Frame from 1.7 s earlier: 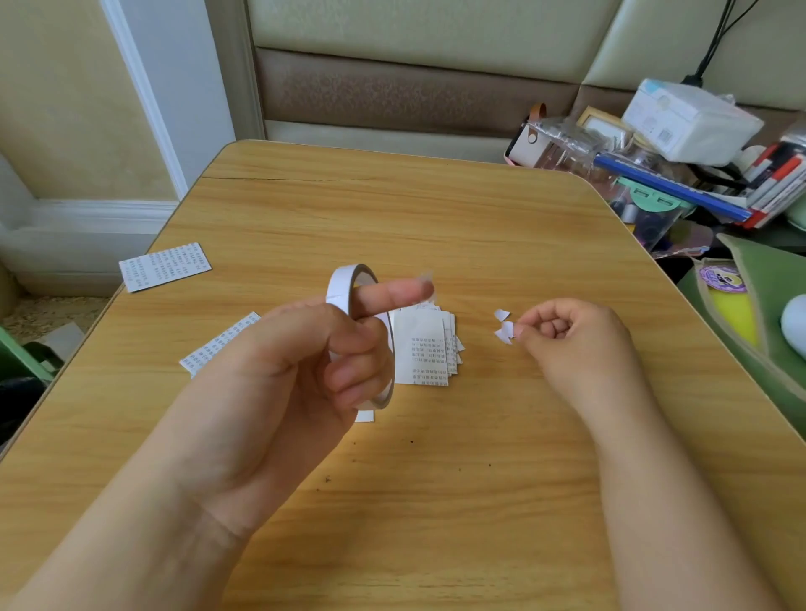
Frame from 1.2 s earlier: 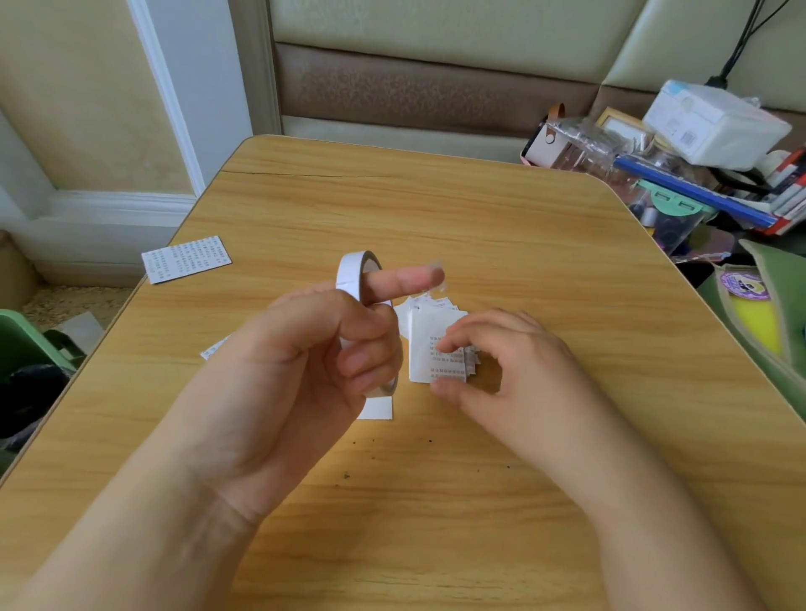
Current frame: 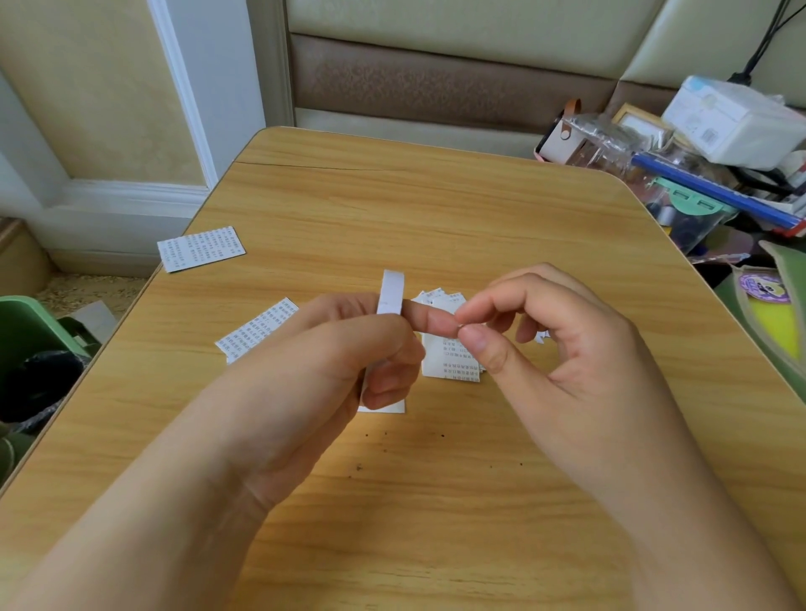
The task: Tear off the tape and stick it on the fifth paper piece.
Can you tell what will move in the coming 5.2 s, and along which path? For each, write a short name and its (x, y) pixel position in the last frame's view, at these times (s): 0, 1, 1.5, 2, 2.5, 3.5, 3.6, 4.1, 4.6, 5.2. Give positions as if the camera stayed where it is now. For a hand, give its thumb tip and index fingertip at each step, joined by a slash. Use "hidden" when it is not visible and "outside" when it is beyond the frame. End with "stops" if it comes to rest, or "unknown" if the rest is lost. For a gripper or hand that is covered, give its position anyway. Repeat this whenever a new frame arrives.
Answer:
white tape roll: (388, 317) (390, 315) (336, 279) (345, 292) (347, 292) (382, 344) (381, 344) (394, 333) (421, 351) (417, 346)
printed paper piece: (450, 350) (450, 350) (450, 350) (450, 336) (475, 330) (469, 422) (469, 422) (472, 422) (480, 427) (479, 425)
small translucent tape piece: (458, 322) (453, 347) (473, 257) (474, 251) (562, 250) (470, 406) (466, 408) (471, 409) (472, 411) hidden
left hand: (420, 361)/(475, 358) (424, 367)/(465, 371) (381, 322)/(419, 286) (395, 337)/(431, 298) (399, 330)/(431, 290) (407, 379)/(453, 394) (407, 379)/(453, 384) (432, 374)/(473, 379) (444, 387)/(490, 383) (411, 416)/(467, 416)
right hand: (460, 322)/(453, 325) (505, 291)/(450, 350) (552, 281)/(459, 275) (456, 351)/(457, 250) (510, 322)/(560, 236) (514, 422)/(462, 417) (505, 409)/(462, 418) (508, 406)/(471, 408) (506, 407)/(469, 411) (541, 397)/(501, 360)

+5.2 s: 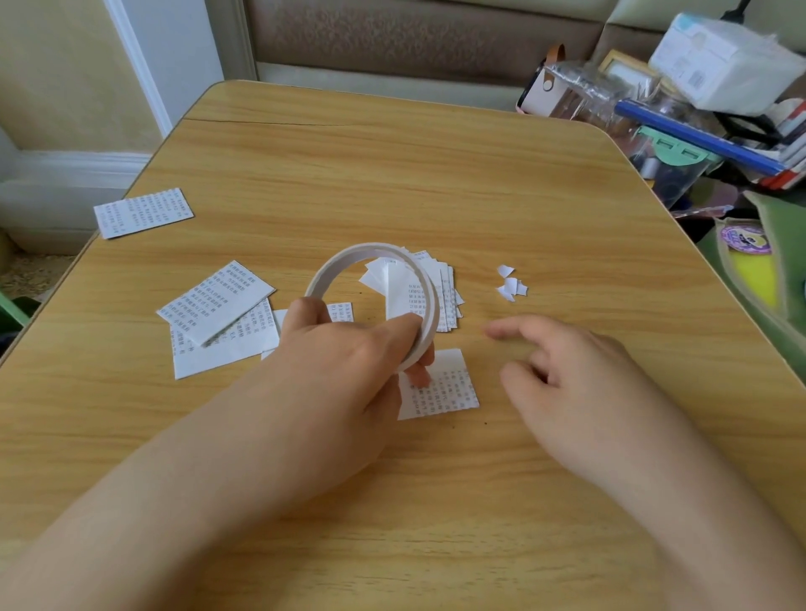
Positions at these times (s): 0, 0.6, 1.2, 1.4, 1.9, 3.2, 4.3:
white tape roll: (373, 305) (368, 306) (329, 317) (335, 323) stops
printed paper piece: (438, 384) (433, 387) (430, 382) (439, 385) (432, 386) (435, 387) (392, 356)
printed paper piece: (416, 296) (416, 296) (416, 296) (416, 296) (412, 294) (406, 284) (435, 383)
left hand: (368, 378)/(427, 376) (373, 369)/(431, 367) (388, 373)/(397, 374) (395, 372)/(408, 369) (389, 362)/(416, 356) (368, 369)/(410, 369) (364, 357)/(391, 365)
right hand: (507, 354)/(467, 318) (473, 383)/(415, 371) (494, 379)/(432, 377) (493, 368)/(456, 364) (408, 315)/(403, 269) (427, 304)/(443, 310) (453, 360)/(461, 345)

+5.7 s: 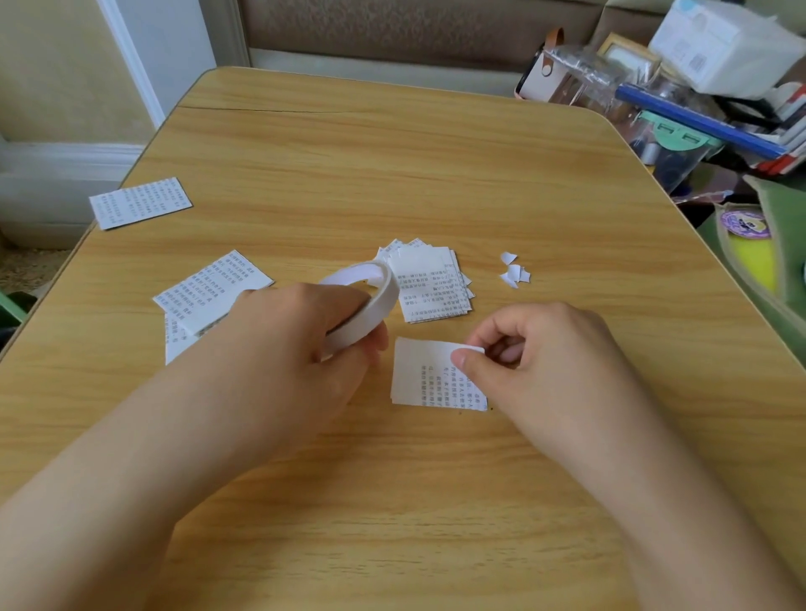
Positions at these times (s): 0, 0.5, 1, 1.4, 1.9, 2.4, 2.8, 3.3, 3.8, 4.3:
white tape roll: (353, 306) (357, 242) (327, 266) (328, 266) (322, 244) (337, 199) (321, 190) (319, 198) (304, 196) (302, 226)
printed paper piece: (440, 374) (439, 374) (440, 374) (442, 370) (449, 349) (452, 249) (429, 234) (421, 240) (407, 238) (401, 234)
left hand: (364, 337)/(384, 355) (370, 289)/(436, 322) (414, 399)/(407, 350) (427, 368)/(419, 294) (438, 352)/(426, 282) (448, 234)/(429, 262) (401, 216)/(396, 270) (385, 200)/(390, 228) (368, 196)/(375, 230) (379, 200)/(368, 230)
right hand: (451, 346)/(462, 365) (450, 344)/(463, 364) (450, 349)/(462, 366) (423, 387)/(456, 359) (449, 333)/(459, 323) (462, 258)/(474, 259) (443, 223)/(446, 224) (440, 224)/(443, 224) (441, 212)/(447, 220) (450, 206)/(454, 208)

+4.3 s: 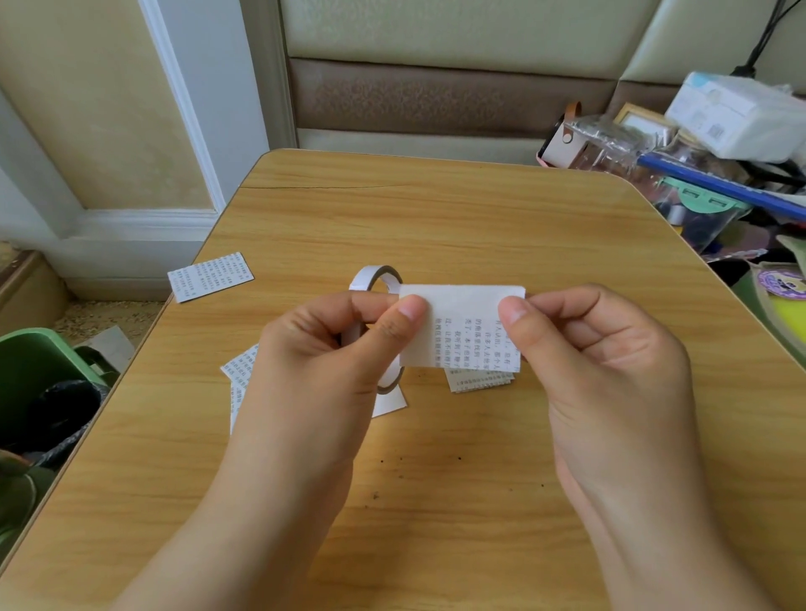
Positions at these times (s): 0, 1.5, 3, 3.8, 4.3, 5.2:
white tape roll: (373, 321) (364, 327) (394, 329) (385, 338) (401, 328) (391, 349)
printed paper piece: (461, 328) (448, 323) (455, 322) (453, 329) (489, 343) (477, 432)
left hand: (442, 299)/(431, 324) (415, 298)/(419, 320) (446, 315)/(450, 332) (441, 319)/(452, 325) (469, 351)/(464, 368) (465, 415)/(457, 384)
right hand: (505, 303)/(511, 307) (491, 297)/(486, 310) (482, 314)/(465, 328) (485, 309)/(472, 330) (504, 309)/(491, 318) (485, 414)/(492, 428)

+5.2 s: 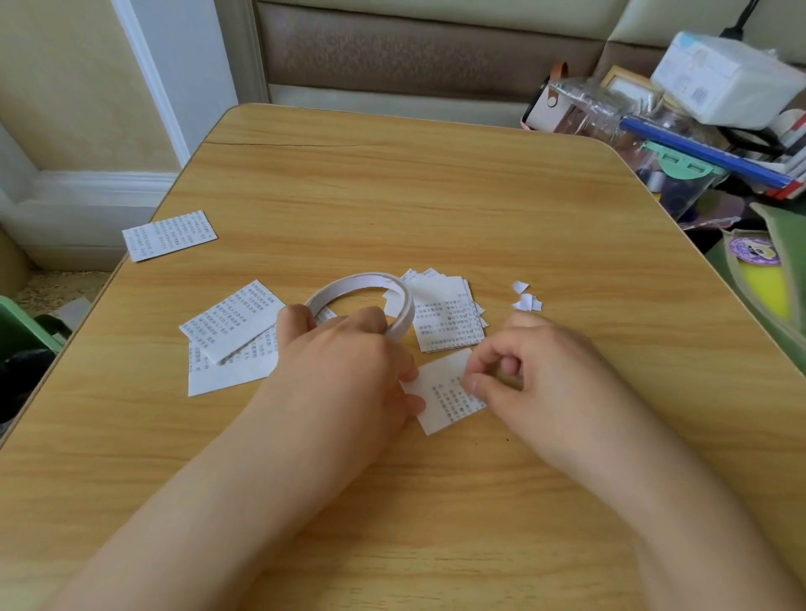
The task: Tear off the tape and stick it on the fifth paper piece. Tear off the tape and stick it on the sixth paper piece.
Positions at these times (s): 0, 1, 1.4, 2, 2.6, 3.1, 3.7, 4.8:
white tape roll: (360, 309) (361, 310) (361, 310) (360, 309) (360, 308) (341, 316) (232, 284) (428, 261)
printed paper piece: (446, 391) (437, 406) (435, 405) (447, 391) (434, 407) (432, 402) (346, 339) (249, 314)
stack of printed paper pieces: (442, 310) (442, 310) (442, 310) (442, 310) (442, 310) (442, 310) (448, 305) (479, 309)
left hand: (434, 374)/(428, 345) (437, 372)/(427, 350) (438, 374)/(429, 348) (435, 370)/(429, 342) (439, 373)/(425, 350) (408, 376)/(405, 351) (327, 326)/(314, 299) (446, 301)/(467, 251)
right hand: (454, 374)/(461, 385) (413, 377)/(418, 390) (420, 386)/(426, 395) (461, 371)/(469, 386) (417, 386)/(421, 398) (476, 345)/(473, 332) (449, 345)/(437, 329) (454, 286)/(455, 258)

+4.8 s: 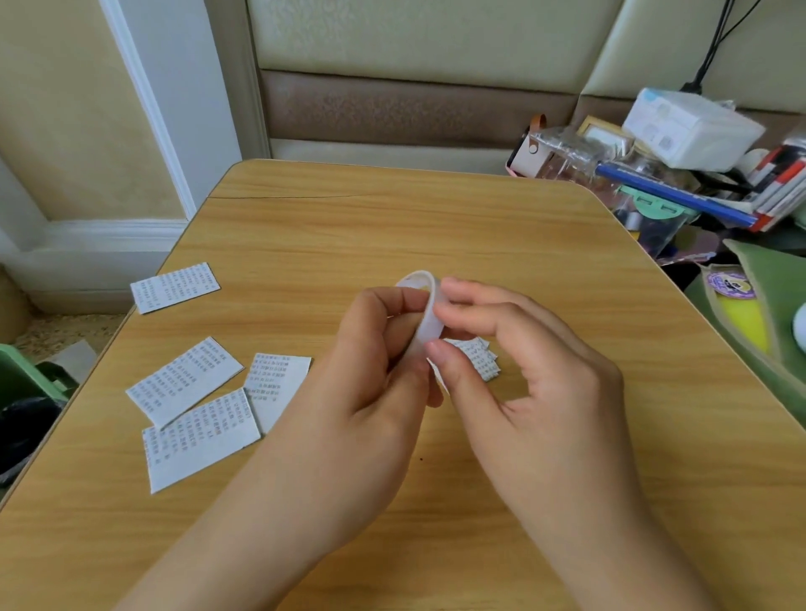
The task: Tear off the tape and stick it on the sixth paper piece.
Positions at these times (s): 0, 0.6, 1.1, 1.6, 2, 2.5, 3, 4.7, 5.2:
white tape roll: (416, 315) (406, 322) (397, 321) (359, 357) (378, 324) (384, 373) (391, 360) hidden hidden
small white-backed tape piece: hidden (427, 330) (408, 334) (410, 342) (419, 309) (433, 260) (417, 273) (456, 305) (460, 310)
left hand: (431, 354)/(450, 306) (425, 330)/(439, 355) (411, 336)/(434, 362) (408, 342)/(421, 368) (359, 290)/(391, 305) (406, 341)/(440, 271) (389, 333)/(440, 292) unknown
right hand: (440, 337)/(440, 311) (424, 336)/(444, 322) (423, 336)/(416, 336) (419, 338)/(419, 344) (452, 327)/(448, 333) (514, 301)/(434, 257) (475, 330)/(425, 271) (467, 310)/(456, 296) (470, 315)/(456, 316)

